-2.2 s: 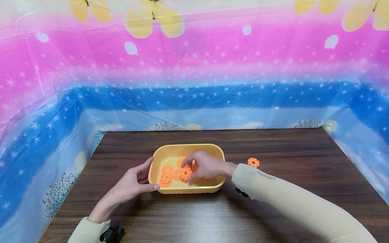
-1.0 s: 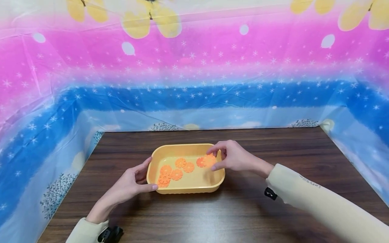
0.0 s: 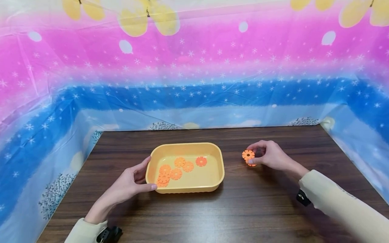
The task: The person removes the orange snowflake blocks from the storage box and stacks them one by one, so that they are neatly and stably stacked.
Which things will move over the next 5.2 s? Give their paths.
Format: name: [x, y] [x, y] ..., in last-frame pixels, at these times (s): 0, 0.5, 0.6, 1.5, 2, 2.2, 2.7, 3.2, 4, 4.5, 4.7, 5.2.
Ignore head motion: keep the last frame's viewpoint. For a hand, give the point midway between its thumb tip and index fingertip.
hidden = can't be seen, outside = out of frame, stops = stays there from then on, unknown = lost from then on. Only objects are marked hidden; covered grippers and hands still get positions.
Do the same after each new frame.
right hand: [241, 154] [245, 158] [245, 158] [245, 160] [245, 160] [245, 159] [246, 158] [234, 155] [202, 159] [190, 161] [187, 162] [185, 165]

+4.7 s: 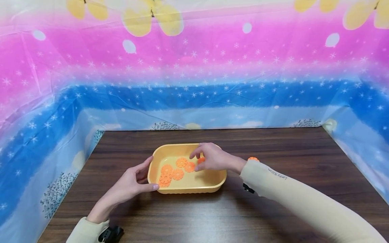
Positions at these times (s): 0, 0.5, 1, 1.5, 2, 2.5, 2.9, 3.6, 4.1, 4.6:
right hand: [189, 163] [187, 166] [187, 165] [187, 168] [187, 168] [187, 169] [188, 169] [187, 170] [186, 171] [187, 167]

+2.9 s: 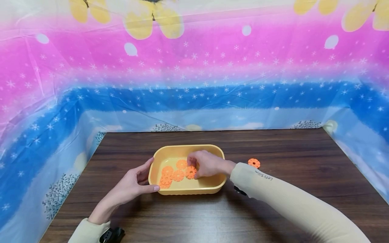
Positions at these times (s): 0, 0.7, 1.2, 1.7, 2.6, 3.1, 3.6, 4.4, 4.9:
orange snowflake block: [191, 173] [190, 173] [190, 174] [190, 170] [207, 164] [221, 159] [237, 157] [253, 161] [255, 162]
right hand: [189, 171] [188, 171] [187, 172] [188, 169] [203, 163] [216, 159] [232, 156] [247, 159] [249, 161]

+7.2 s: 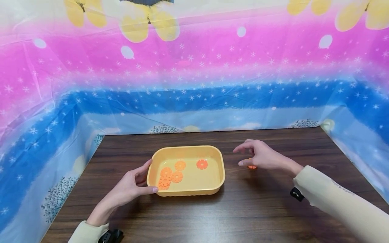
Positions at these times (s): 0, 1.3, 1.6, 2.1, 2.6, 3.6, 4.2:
dark orange snowflake block: [202, 165] [202, 165] [202, 165] [202, 165] [200, 164] [193, 171] [192, 173]
right hand: [231, 156] [194, 164] [192, 164] [194, 165] [197, 164] [187, 170] [188, 171]

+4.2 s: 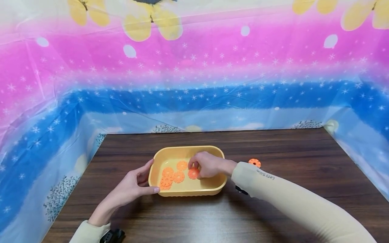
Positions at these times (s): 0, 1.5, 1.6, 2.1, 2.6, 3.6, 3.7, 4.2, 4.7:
dark orange snowflake block: [194, 173] [193, 173] [193, 172] [195, 167] [202, 166] [239, 160] [244, 160] [255, 162] [255, 163]
right hand: [190, 171] [190, 170] [190, 169] [191, 166] [198, 165] [233, 159] [238, 159] [248, 160] [249, 161]

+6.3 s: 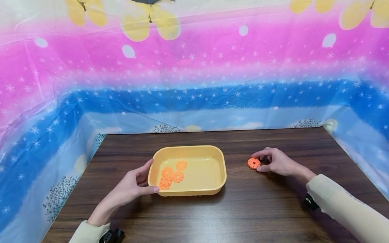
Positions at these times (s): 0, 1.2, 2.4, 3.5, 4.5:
right hand: [248, 161] [248, 160] [230, 157] [184, 169] [176, 176]

